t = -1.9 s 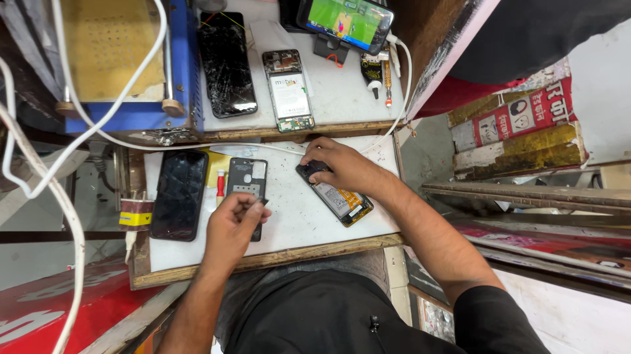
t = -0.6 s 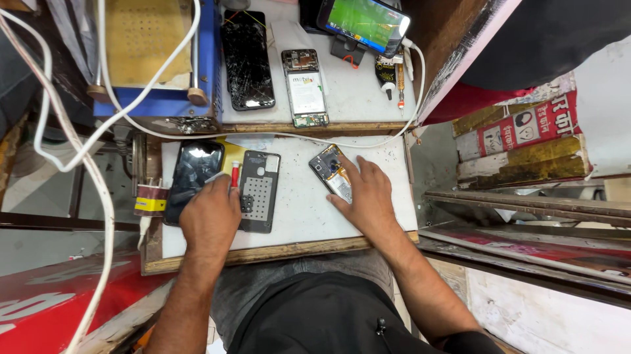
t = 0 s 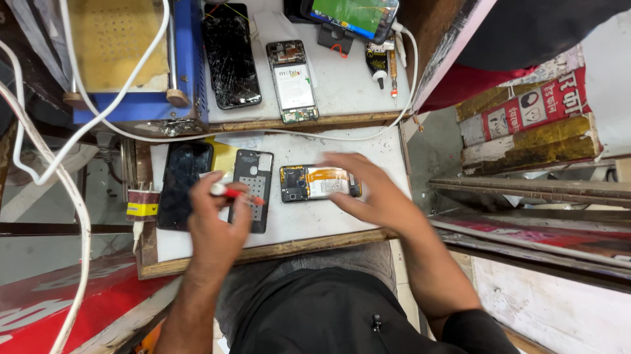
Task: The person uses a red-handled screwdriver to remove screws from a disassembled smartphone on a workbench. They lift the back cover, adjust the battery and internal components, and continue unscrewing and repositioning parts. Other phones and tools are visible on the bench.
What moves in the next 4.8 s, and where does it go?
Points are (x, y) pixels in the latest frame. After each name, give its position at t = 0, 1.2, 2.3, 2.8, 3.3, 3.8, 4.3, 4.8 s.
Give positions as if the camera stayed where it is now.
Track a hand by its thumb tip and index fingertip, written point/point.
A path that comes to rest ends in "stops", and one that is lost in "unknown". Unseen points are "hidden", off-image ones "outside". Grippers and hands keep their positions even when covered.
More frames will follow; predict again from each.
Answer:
red-handled screwdriver: (239, 195) hidden hidden hidden hidden hidden (281, 189) (220, 202)
left hand: (245, 195)/(228, 173) (306, 200)/(298, 191) (301, 197)/(309, 184) (298, 197)/(303, 188) (303, 193)/(302, 189) (305, 193)/(297, 187) (292, 188)/(279, 173) (228, 197)/(206, 183)
right hand: (327, 201)/(319, 158) (339, 189)/(340, 187) (337, 207)/(335, 200) (314, 208)/(314, 199) (313, 206)/(311, 195) (314, 205)/(312, 194) (309, 202)/(305, 192) (251, 206)/(249, 198)

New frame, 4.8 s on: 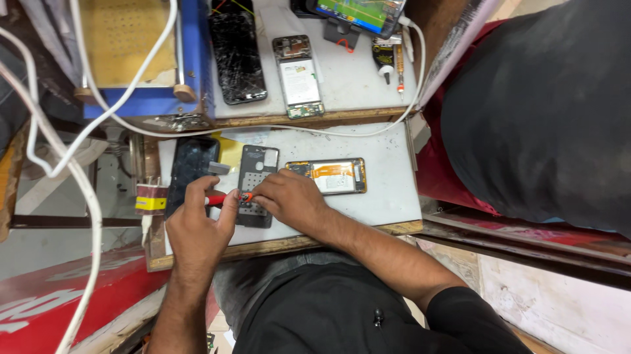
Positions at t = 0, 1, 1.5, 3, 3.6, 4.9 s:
red-handled screwdriver: (227, 198) (268, 184) (271, 186) hidden hidden (272, 175)
left hand: (235, 193)/(212, 179) (278, 184)/(268, 165) (280, 188)/(273, 167) (289, 178)/(294, 171) (293, 176)/(283, 170) (284, 173)/(269, 154)
right hand: (257, 202)/(255, 193) (319, 202)/(314, 167) (318, 204)/(316, 176) (320, 197)/(320, 171) (310, 187)/(306, 172) (298, 187)/(294, 178)

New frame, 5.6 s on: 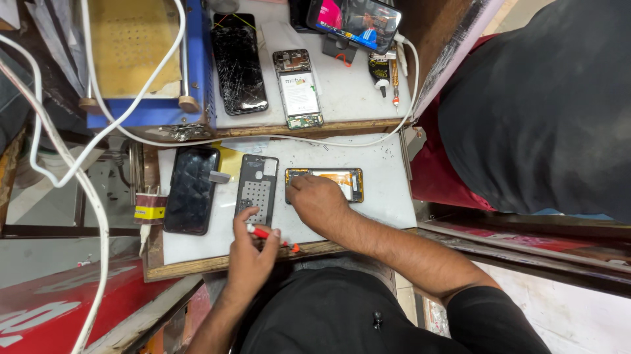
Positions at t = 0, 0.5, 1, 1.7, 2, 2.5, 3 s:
red-handled screwdriver: (271, 237) (246, 229) (257, 225) (221, 222) (215, 212) (223, 196) (227, 195)
dark gray phone back cover: (256, 194) (252, 187) stops
left hand: (275, 232)/(255, 208) (247, 222)/(224, 201) (260, 218)/(239, 199) (223, 215)/(194, 196) (224, 208)/(207, 180) (224, 204)/(212, 184) (225, 204)/(214, 186)
right hand: (299, 201)/(295, 195) (295, 195)/(293, 188) (294, 190)/(290, 182) (296, 178)/(295, 173) (305, 191)/(296, 184) (298, 196)/(298, 190) (296, 187)/(294, 181)

